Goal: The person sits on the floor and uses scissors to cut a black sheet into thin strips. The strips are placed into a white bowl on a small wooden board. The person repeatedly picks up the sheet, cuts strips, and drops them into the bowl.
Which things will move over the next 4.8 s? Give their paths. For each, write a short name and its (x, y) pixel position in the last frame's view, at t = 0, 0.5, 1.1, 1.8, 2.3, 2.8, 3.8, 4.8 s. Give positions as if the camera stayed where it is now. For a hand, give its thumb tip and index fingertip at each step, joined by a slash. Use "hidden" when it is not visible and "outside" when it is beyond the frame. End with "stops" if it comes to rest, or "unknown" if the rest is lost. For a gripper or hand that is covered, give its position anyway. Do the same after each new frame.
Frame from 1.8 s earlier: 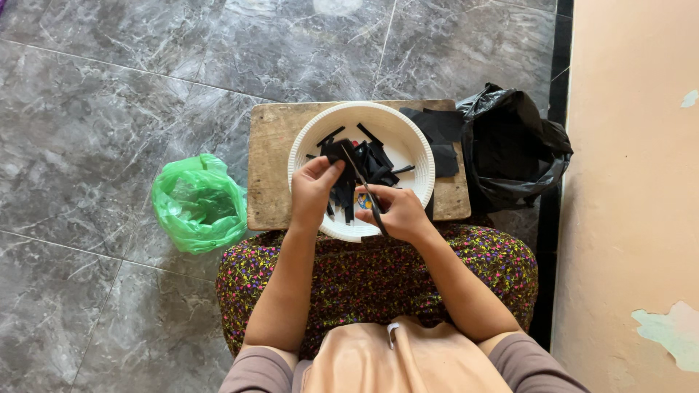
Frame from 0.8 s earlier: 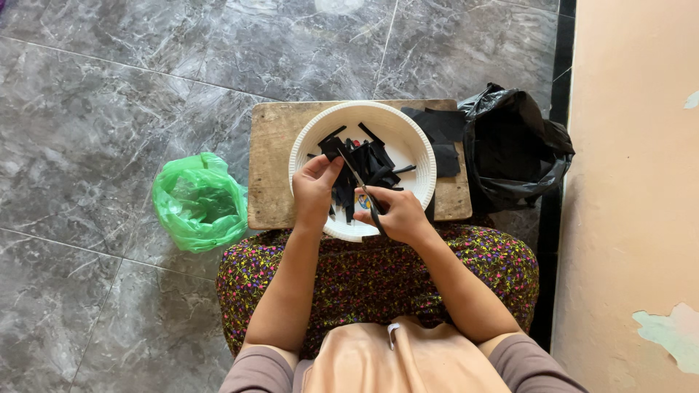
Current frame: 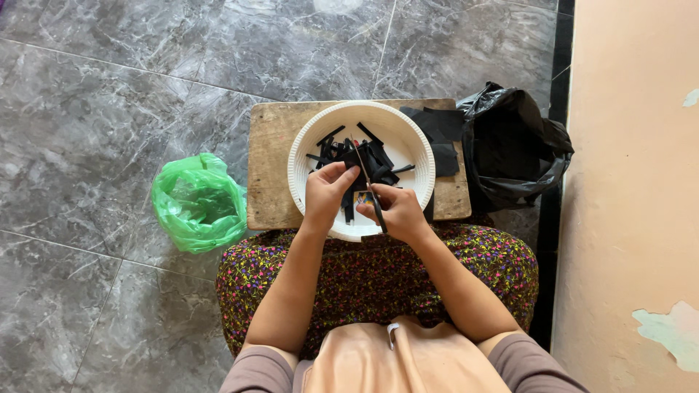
black-handled scissors: (370, 188) (363, 190) (364, 190) (363, 191) (363, 192) (364, 192) (362, 160) (461, 139)
small black sheet piece: (352, 160) (328, 146) (334, 153) (331, 153) (330, 150) (338, 158) hidden hidden
left hand: (354, 170)/(357, 167) (330, 160)/(327, 148) (338, 163)/(332, 152) (334, 161)/(328, 154) (334, 162)/(330, 154) (339, 167)/(340, 165) (352, 169)/(353, 161) (334, 166)/(335, 149)
right hand: (359, 208)/(363, 193) (354, 221)/(364, 184) (356, 216)/(360, 196) (354, 223)/(361, 187) (355, 218)/(360, 195) (355, 219)/(361, 195) (365, 175)/(367, 149) (443, 155)/(466, 132)

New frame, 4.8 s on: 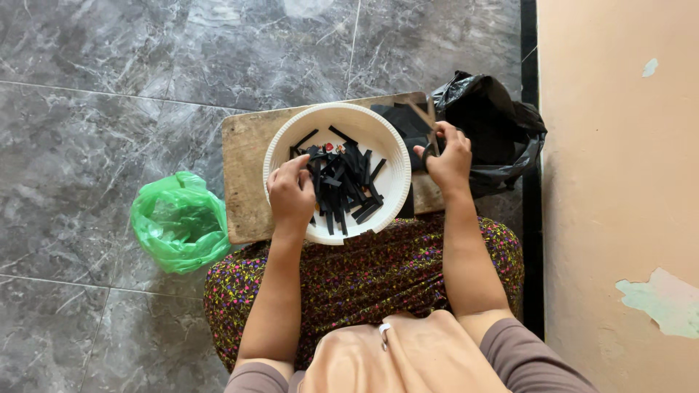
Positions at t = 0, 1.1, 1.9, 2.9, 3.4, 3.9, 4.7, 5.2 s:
black-handled scissors: (430, 133) (475, 124) (421, 144) (416, 148) (360, 186) (357, 184) (352, 187) (351, 188)
rectangular black sheet: (407, 123) (425, 138) (363, 170) (351, 174) (306, 155) stops
left hand: (308, 172)/(307, 156) (339, 177)/(331, 160) (340, 177)/(344, 172) (343, 182)/(347, 176) (298, 167)/(302, 161) stops
right hand: (415, 151)/(435, 126) (442, 145)/(452, 122) (383, 173)/(397, 149) (379, 174)/(387, 153) (351, 213)/(356, 171) (349, 209)/(352, 183) (343, 215)/(345, 179) (342, 215)/(345, 190)

